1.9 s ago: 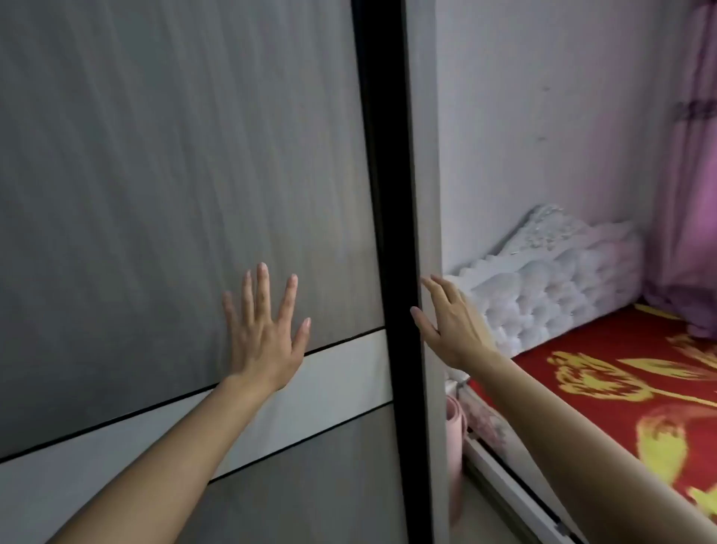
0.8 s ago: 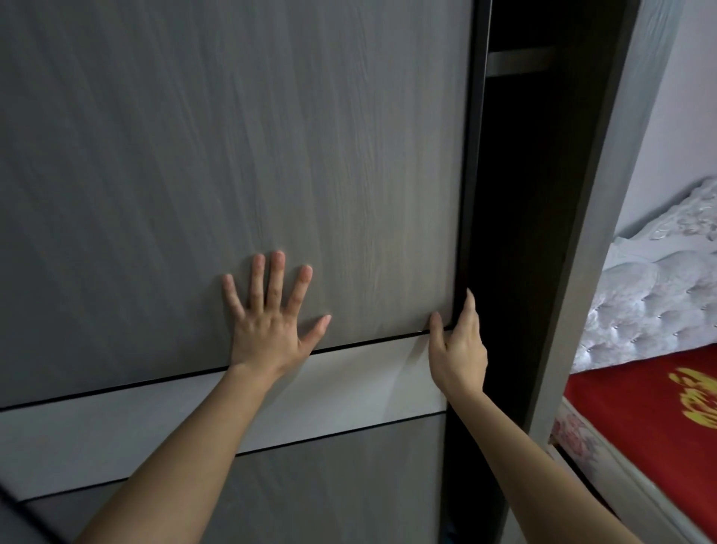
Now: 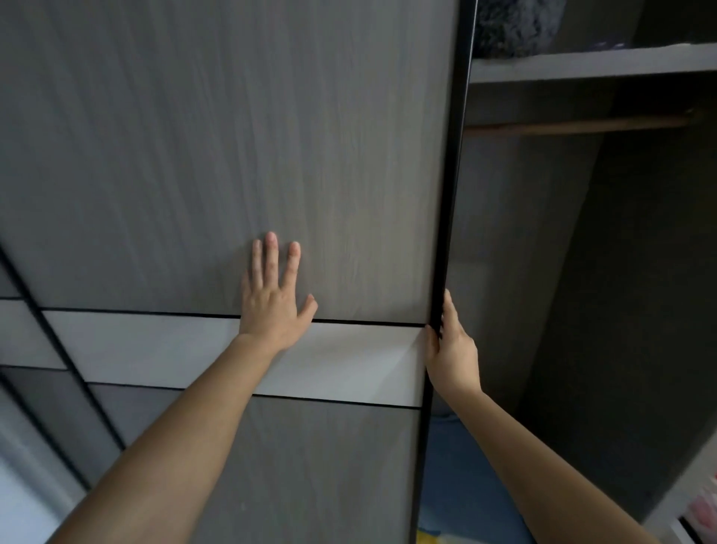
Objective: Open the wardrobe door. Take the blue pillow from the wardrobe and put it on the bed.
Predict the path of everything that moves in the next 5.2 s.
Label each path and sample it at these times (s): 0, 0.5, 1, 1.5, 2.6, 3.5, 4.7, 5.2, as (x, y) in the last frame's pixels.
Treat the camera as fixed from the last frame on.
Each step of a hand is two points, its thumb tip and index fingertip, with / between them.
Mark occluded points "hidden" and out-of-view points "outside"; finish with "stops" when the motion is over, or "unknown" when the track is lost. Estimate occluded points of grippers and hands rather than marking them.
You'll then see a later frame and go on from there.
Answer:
gray sliding wardrobe door: (230, 258) (152, 262) (123, 267) (232, 281) (232, 281) (232, 281) (232, 281) hidden
blue pillow: (465, 482) (465, 482) (465, 482) (465, 482) (465, 482) (432, 469) outside hidden
left hand: (311, 297)/(289, 245) (239, 300)/(217, 258) (235, 299)/(221, 264) (423, 342)/(429, 306) (431, 502)/(419, 480) (415, 495)/(422, 484) outside outside
right hand: (429, 329)/(449, 290) (353, 346)/(346, 288) (323, 335)/(319, 308) (489, 375)/(496, 348) (476, 505)/(492, 507) (464, 511)/(454, 491) outside outside

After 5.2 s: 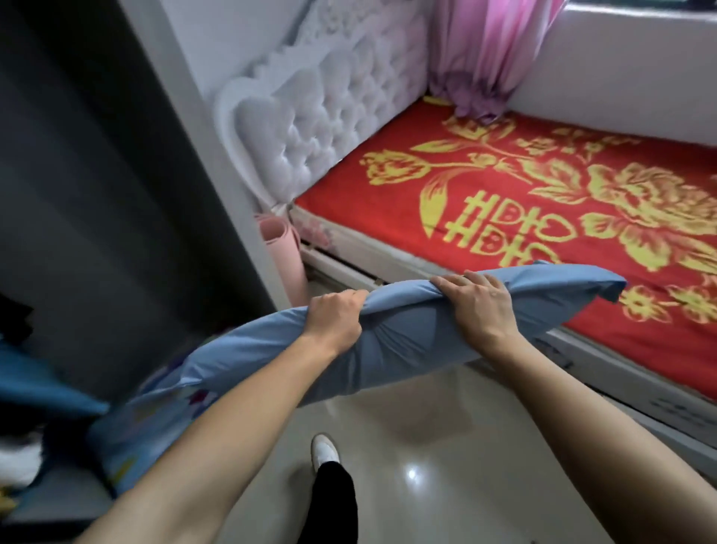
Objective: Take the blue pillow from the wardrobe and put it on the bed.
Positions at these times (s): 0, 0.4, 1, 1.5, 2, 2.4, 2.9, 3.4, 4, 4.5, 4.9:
blue pillow: (387, 337) (391, 242) (394, 163) (390, 137) (406, 120) (393, 164) (391, 174) (395, 159) (388, 172) stops
left hand: (351, 314)/(365, 299) (360, 210)/(370, 201) (368, 129)/(378, 120) (379, 101)/(386, 98) (391, 78)/(393, 79) (366, 157)/(358, 153) (357, 151)/(351, 151) (359, 130)/(358, 136) (358, 161)/(353, 156) (379, 102)/(378, 93) (419, 5)/outside
right hand: (455, 294)/(435, 278) (442, 187)/(429, 179) (435, 113)/(426, 107) (427, 90)/(433, 80) (420, 103)/(431, 109) (378, 169)/(384, 169) (399, 166)/(418, 171) (411, 144)/(418, 153) (389, 172)/(403, 170) (405, 114)/(421, 105) (454, 21)/outside

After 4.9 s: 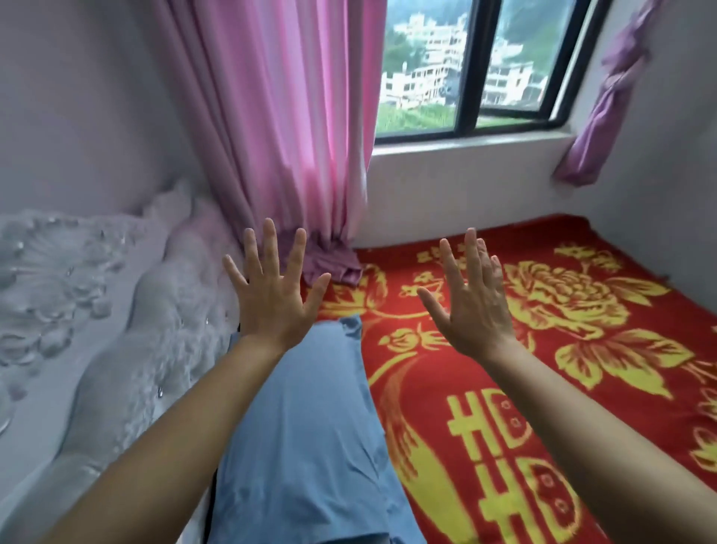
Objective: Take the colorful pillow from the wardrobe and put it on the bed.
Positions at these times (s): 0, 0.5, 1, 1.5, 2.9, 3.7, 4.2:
left hand: (324, 276)/(297, 232) (492, 254)/(457, 194) (660, 390)/(622, 293) unknown
right hand: (423, 289)/(450, 242) (576, 261)/(608, 200) (634, 307)/(663, 206) unknown

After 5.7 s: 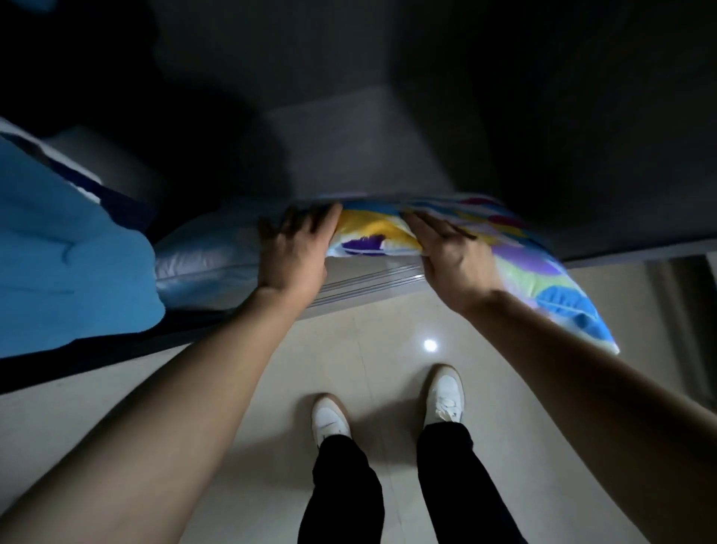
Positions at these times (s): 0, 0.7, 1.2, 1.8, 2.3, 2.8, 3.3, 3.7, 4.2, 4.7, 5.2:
colorful patterned pillow: (375, 241) (530, 347) outside hidden hidden hidden hidden hidden outside outside outside
left hand: (304, 254)/(328, 206) outside unknown
right hand: (429, 256)/(407, 218) outside unknown

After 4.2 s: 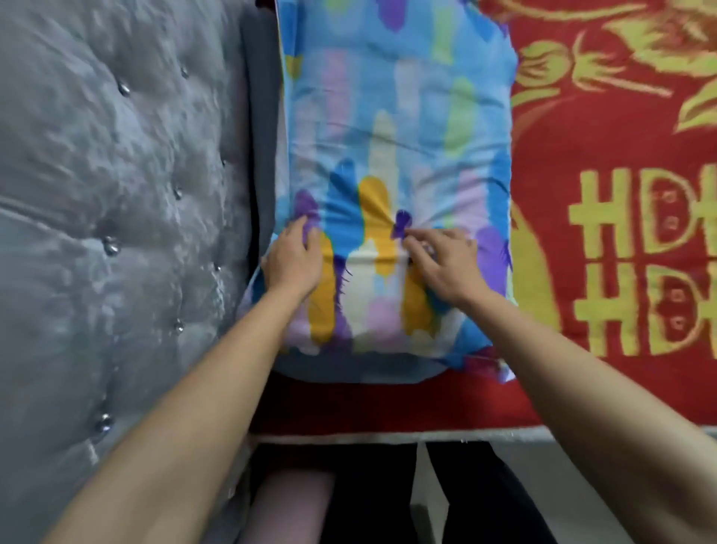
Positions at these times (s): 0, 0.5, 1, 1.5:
colorful patterned pillow: (390, 185) (393, 187) (366, 204) (366, 202)
left hand: (313, 228)/(303, 220) (275, 181)/(263, 187) (276, 238)/(246, 216) (338, 256)/(303, 230)
right hand: (409, 241)/(407, 232) (478, 194)/(514, 214) (437, 235)/(493, 204) (423, 261)/(448, 222)

